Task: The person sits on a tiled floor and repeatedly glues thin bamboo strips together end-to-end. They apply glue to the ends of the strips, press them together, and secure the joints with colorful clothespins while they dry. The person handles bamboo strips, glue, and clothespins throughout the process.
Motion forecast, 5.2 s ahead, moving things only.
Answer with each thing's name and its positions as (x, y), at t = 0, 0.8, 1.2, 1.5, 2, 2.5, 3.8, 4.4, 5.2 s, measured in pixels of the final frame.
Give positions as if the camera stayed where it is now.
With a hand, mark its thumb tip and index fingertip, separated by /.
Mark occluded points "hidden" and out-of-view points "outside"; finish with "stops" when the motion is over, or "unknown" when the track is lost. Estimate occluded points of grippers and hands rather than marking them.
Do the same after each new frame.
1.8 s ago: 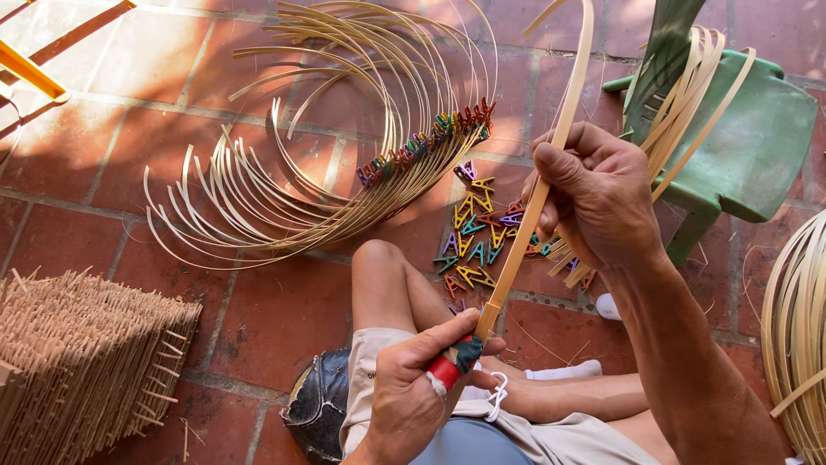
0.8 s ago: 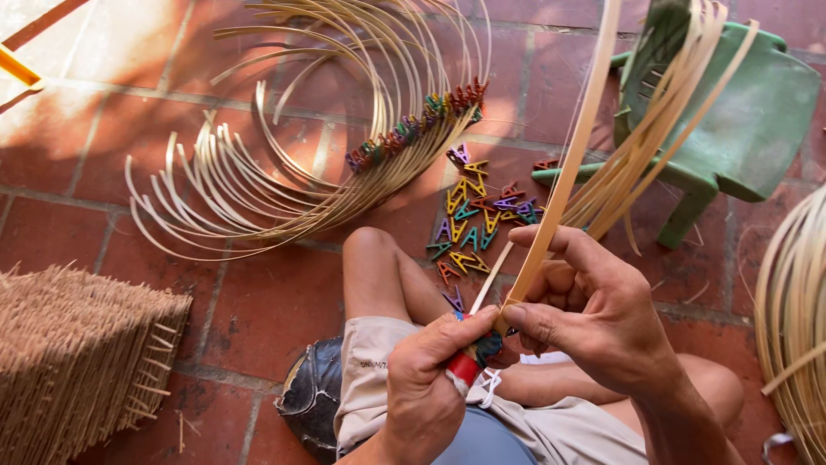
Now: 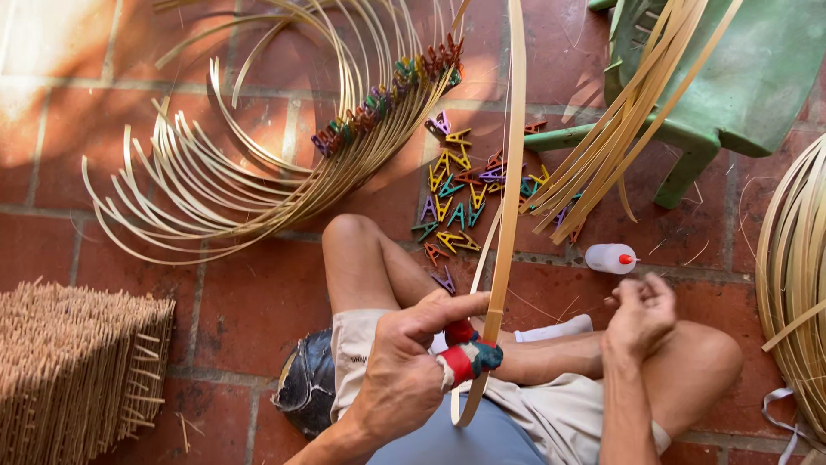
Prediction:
white glue bottle with red cap: (609, 258) (677, 291) (617, 320) (622, 321) (630, 327) (607, 254) (597, 254) stops
long two-piece bamboo strip: (506, 245) (509, 238) (519, 241) (522, 246) (524, 247) (490, 249) (499, 242) (487, 250) (522, 264)
purple clothespin: (444, 280) (444, 280) (444, 280) (444, 280) (444, 280) (444, 280) (460, 267) (484, 439) (518, 367)
left hand: (489, 359)/(494, 300) (487, 365)/(490, 302) (499, 361)/(502, 292) (506, 364)/(504, 294) (508, 365)/(508, 295) (474, 373)/(477, 309) (476, 363)/(483, 310) (465, 370)/(470, 315) (476, 390)/(493, 339)
right hand: (621, 268)/(646, 258) (639, 313)/(709, 267) (620, 347)/(636, 283) (638, 359)/(630, 288) (646, 353)/(630, 294) (590, 255)/(630, 232) (456, 277)/(460, 261) (498, 449)/(484, 428) (556, 402)/(543, 366)

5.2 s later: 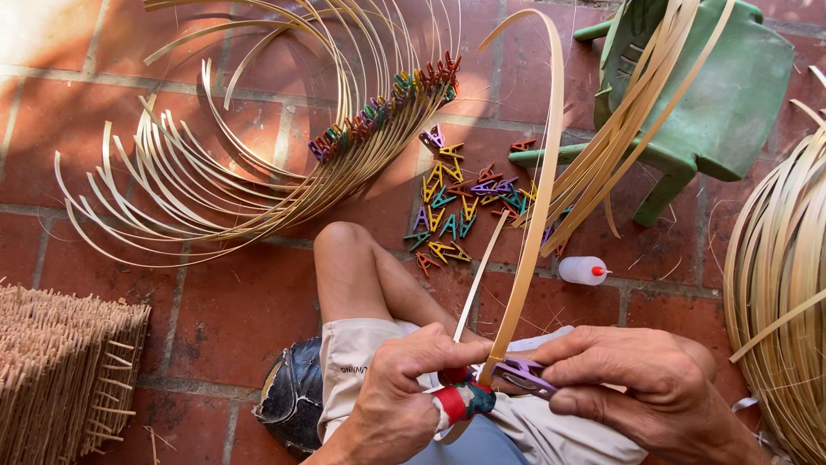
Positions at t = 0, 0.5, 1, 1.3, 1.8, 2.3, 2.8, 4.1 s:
long two-piece bamboo strip: (525, 278) (459, 269) (503, 269) (540, 194) (337, 204) (300, 185) (285, 177) hidden
purple clothespin: (523, 376) (486, 357) (511, 355) (518, 375) (367, 290) hidden hidden hidden
yellow clothespin: (448, 252) (490, 231) (569, 193) (441, 323) (285, 267) hidden hidden hidden
left hand: (480, 399)/(498, 349) (443, 387)/(450, 352) (467, 378)/(471, 355) (465, 386)/(474, 361) (287, 327)/(307, 295) unknown
right hand: (559, 410)/(546, 376) (458, 248)/(453, 241) (562, 203)/(556, 164) (436, 345)/(444, 324) (586, 248)/(575, 169) (565, 291)/(564, 284) (541, 310)/(540, 300) (610, 195)/(609, 193)

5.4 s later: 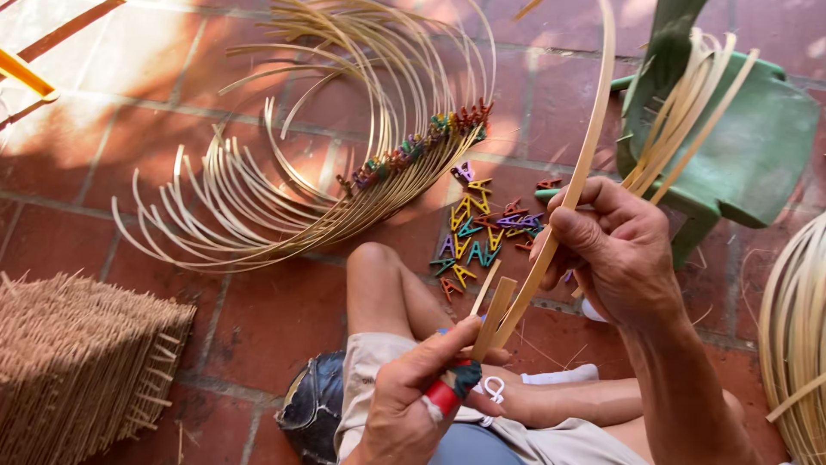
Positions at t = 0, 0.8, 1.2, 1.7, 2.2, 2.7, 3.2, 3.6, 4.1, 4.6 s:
long two-piece bamboo strip: (542, 265) (538, 250) (535, 248) (581, 279) (606, 308) (572, 298) (567, 308) (576, 305) (523, 287) (489, 279)
left hand: (463, 373)/(476, 319) (448, 387)/(469, 328) (445, 391)/(466, 330) (488, 413)/(507, 363) (527, 432)/(538, 394) (506, 422)/(506, 388) (489, 414)/(500, 390) (497, 414)/(508, 392) (501, 424)/(506, 359) (479, 393)/(485, 338)
right hand: (565, 215)/(552, 206) (534, 259)/(527, 240) (528, 267)/(519, 247) (553, 341)/(562, 239) (580, 368)/(582, 295) (549, 372)/(550, 323) (556, 354)/(548, 329) (551, 381)/(548, 322) (511, 386)/(498, 332) (615, 335)/(659, 334)

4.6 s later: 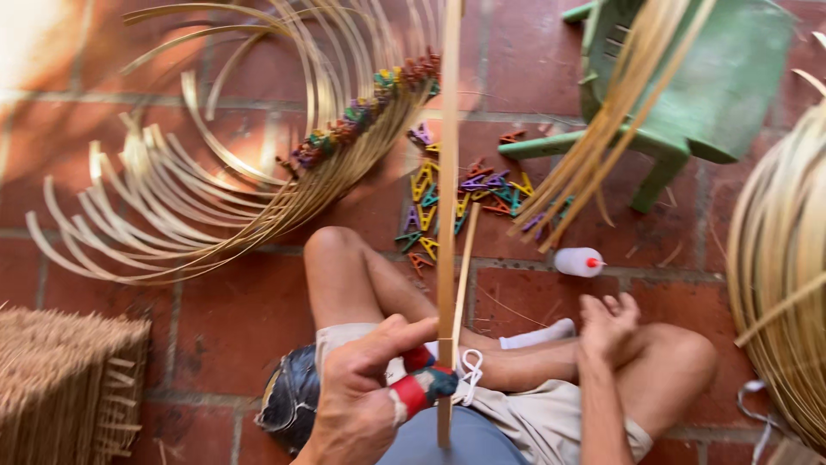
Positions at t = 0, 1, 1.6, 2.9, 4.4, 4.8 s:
white glue bottle with red cap: (577, 262) (631, 368) (664, 390) (581, 256) stops
long two-piece bamboo strip: (447, 258) (511, 272) (522, 278) (414, 265) (531, 265) (430, 259)
yellow clothespin: (430, 247) (430, 247) (430, 247) (430, 247) (522, 392) (454, 371)
left hand: (448, 384)/(448, 324) (498, 396)/(501, 332) (503, 407)/(514, 342) (416, 394)/(415, 338) (472, 404)/(492, 355) (407, 402)/(416, 345)
right hand: (589, 283)/(631, 275) (619, 392)/(638, 333) (660, 427)/(653, 373) (506, 272)/(515, 265) (562, 397)/(536, 351) (424, 281)/(403, 271)

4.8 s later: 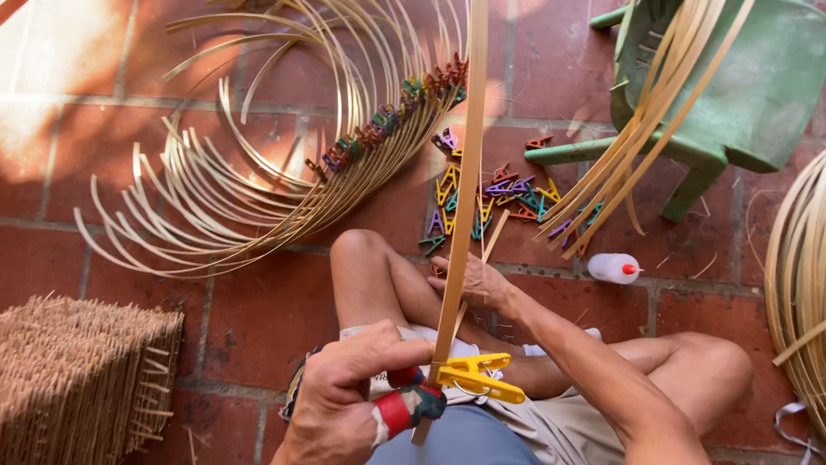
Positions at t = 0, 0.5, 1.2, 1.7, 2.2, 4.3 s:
long two-piece bamboo strip: (458, 265) (510, 255) (596, 225) (536, 256) (161, 410) hidden
yellow clothespin: (480, 377) (508, 372) (550, 419) (517, 392) hidden hidden
orange clothespin: (439, 269) (437, 284) (429, 353) (439, 354) hidden (290, 187)
left hand: (431, 405)/(442, 350) (460, 387)/(479, 343) (490, 416)/(515, 398) (465, 401)/(475, 370) outside (472, 114)/(484, 123)
right hand: (446, 285)/(426, 274) (466, 239)/(466, 245) (446, 361)/(437, 323) (577, 320)/(567, 193) (618, 299)/(617, 289) (562, 337)/(569, 333)

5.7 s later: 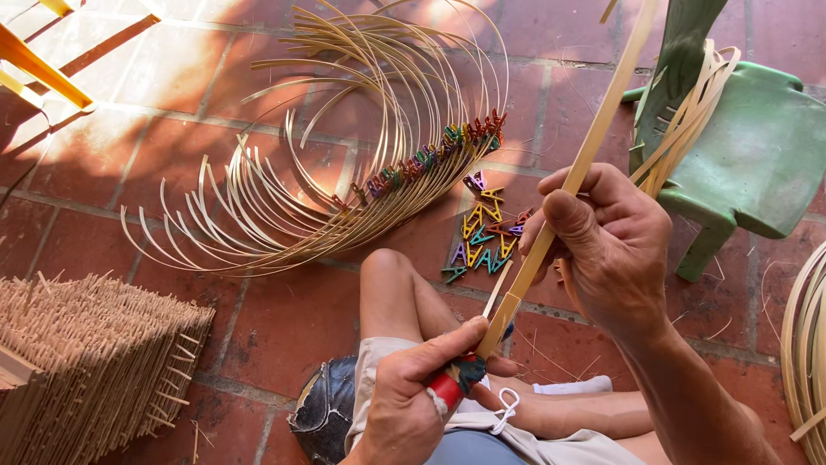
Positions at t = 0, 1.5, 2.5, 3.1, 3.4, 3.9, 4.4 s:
white glue bottle with red cap: (630, 321) (630, 321) (634, 320) (674, 395) (685, 394) (704, 409) (689, 325)
long two-piece bamboo strip: (539, 252) (587, 320) (521, 291) (559, 301) (565, 300) (569, 300) (557, 290)
left hand: (468, 374)/(483, 324) (537, 453)/(538, 405) (514, 431)/(518, 373) (538, 420)/(545, 358) (538, 417)/(549, 355) (537, 417)/(549, 356) (530, 407)/(536, 348)
right hand: (563, 199)/(544, 187) (566, 413)/(559, 346) (612, 304)/(660, 302) (638, 409)/(689, 353) (672, 430)/(665, 354) (683, 425)/(661, 377) (661, 341)/(712, 300)

